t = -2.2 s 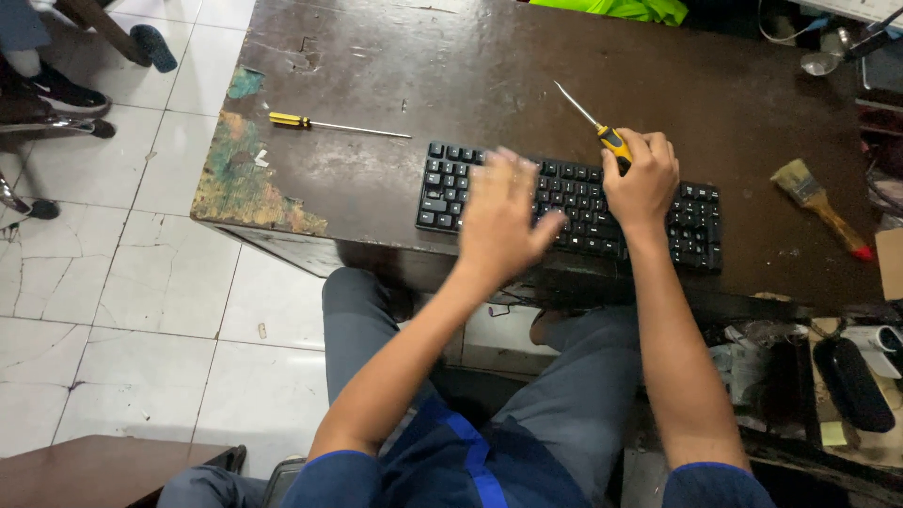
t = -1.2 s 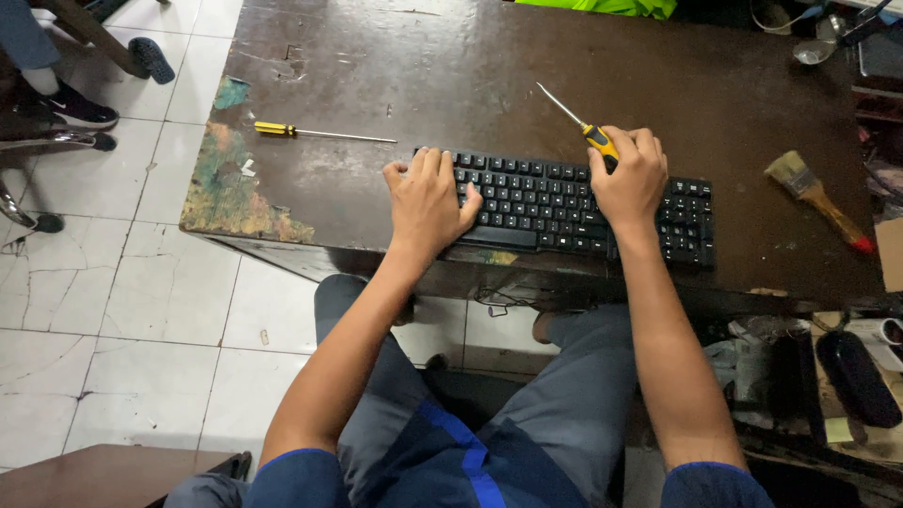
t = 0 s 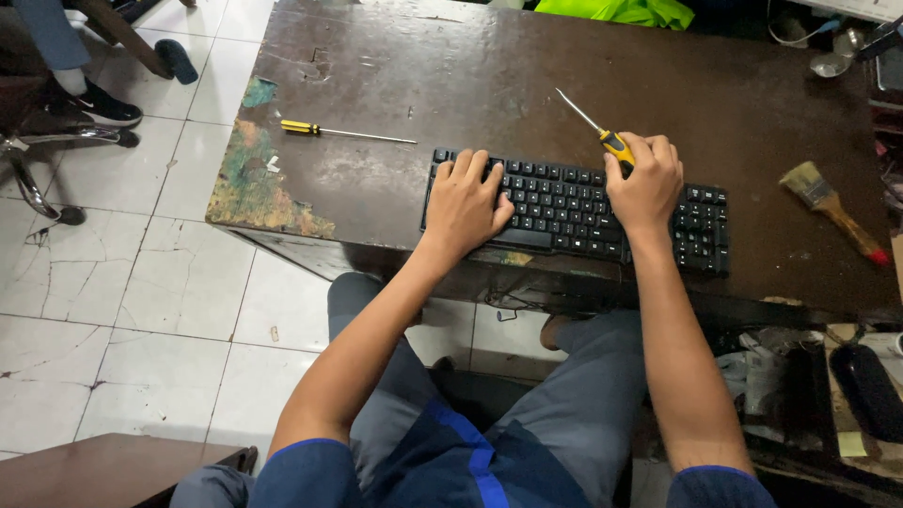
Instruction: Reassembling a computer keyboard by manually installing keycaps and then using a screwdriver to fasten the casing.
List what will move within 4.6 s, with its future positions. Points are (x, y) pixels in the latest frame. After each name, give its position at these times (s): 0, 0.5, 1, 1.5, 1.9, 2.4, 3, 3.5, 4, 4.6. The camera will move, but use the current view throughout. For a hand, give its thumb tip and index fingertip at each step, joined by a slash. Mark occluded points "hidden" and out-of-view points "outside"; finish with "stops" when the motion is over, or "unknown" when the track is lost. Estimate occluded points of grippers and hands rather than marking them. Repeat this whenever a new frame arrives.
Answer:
left hand: (502, 197)/(499, 169) (501, 199)/(495, 168) (495, 197)/(486, 163) (495, 197)/(491, 163) (549, 224)/(515, 170) (569, 247)/(545, 187) (540, 261)/(527, 196) (525, 257)/(518, 213) (501, 224)/(493, 214) (527, 225)/(516, 195)

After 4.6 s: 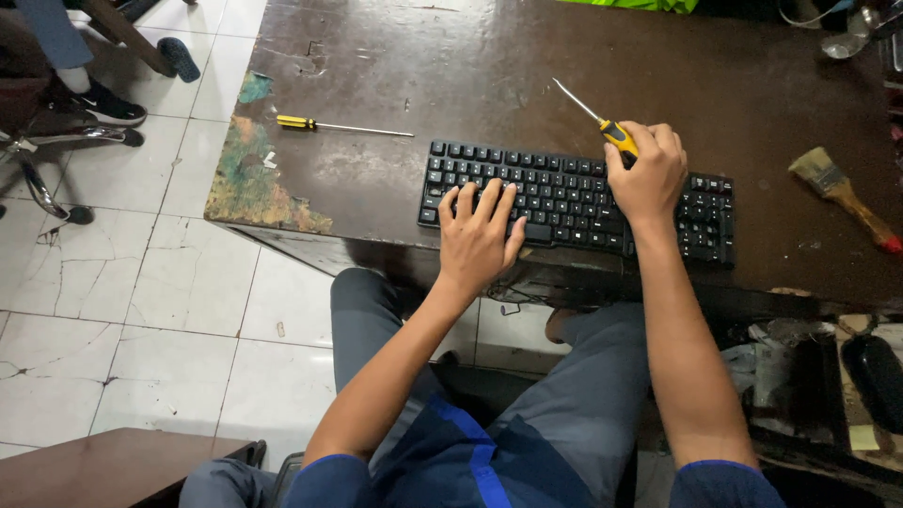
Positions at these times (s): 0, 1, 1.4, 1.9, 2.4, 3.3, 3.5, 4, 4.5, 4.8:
large flathead screwdriver with yellow and black handle: (607, 127) (607, 128) (606, 128) (606, 127) (607, 128) (608, 127) (606, 128) (607, 128) (591, 149) (590, 146)
right hand: (609, 149)/(622, 129) (610, 146)/(622, 128) (609, 147)/(623, 128) (608, 147)/(621, 127) (607, 149)/(621, 129) (608, 149)/(623, 128) (609, 149)/(621, 130) (609, 148)/(621, 128) (586, 185)/(601, 140) (574, 189)/(597, 140)

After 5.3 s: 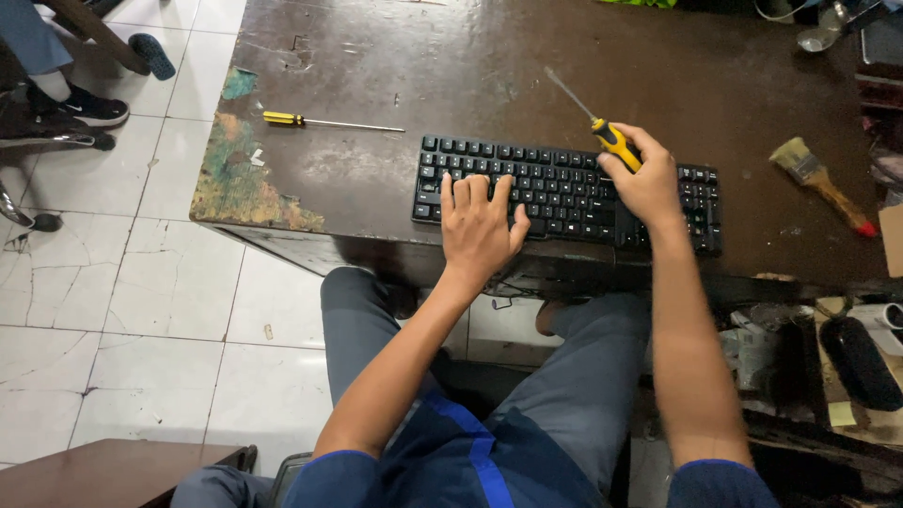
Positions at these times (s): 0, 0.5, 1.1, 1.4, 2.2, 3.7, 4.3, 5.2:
left hand: (520, 210)/(505, 178) (512, 208)/(502, 185) (542, 196)/(516, 143) (537, 198)/(516, 150) (524, 266)/(531, 178) (507, 209)/(508, 173) (530, 233)/(513, 166) (518, 248)/(513, 177)

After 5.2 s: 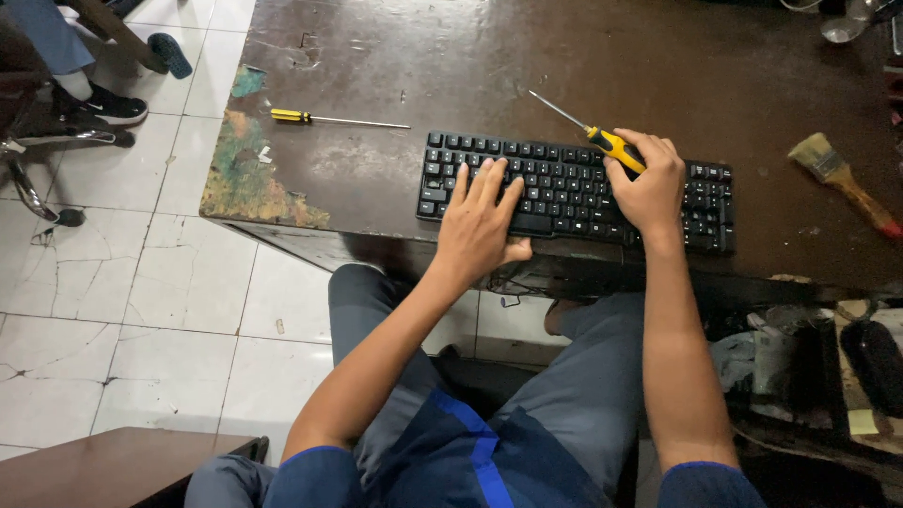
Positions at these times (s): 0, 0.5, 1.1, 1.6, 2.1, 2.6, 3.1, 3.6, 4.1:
black computer keyboard: (576, 192) (576, 192) (576, 192) (570, 195) (601, 178) (578, 121) (553, 143) (542, 169) (538, 165)
large flathead screwdriver with yellow and black handle: (594, 134) (596, 134) (597, 133) (616, 121) (670, 101) (747, 122) (745, 116) (752, 104) (746, 97)
left hand: (523, 247)/(519, 175) (513, 244)/(498, 180) (527, 240)/(511, 180) (532, 242)/(518, 187) (548, 189)/(489, 175) (532, 64)/(499, 80) (502, 84)/(468, 110) (490, 109)/(471, 117) (382, 114)/(396, 92)
right hand: (608, 160)/(615, 133) (609, 161)/(615, 133) (607, 160)/(616, 132) (642, 140)/(641, 119) (713, 111)/(710, 93) (781, 150)/(783, 128) (762, 138)/(768, 119) (753, 123)/(768, 98) (578, 145)/(578, 112)

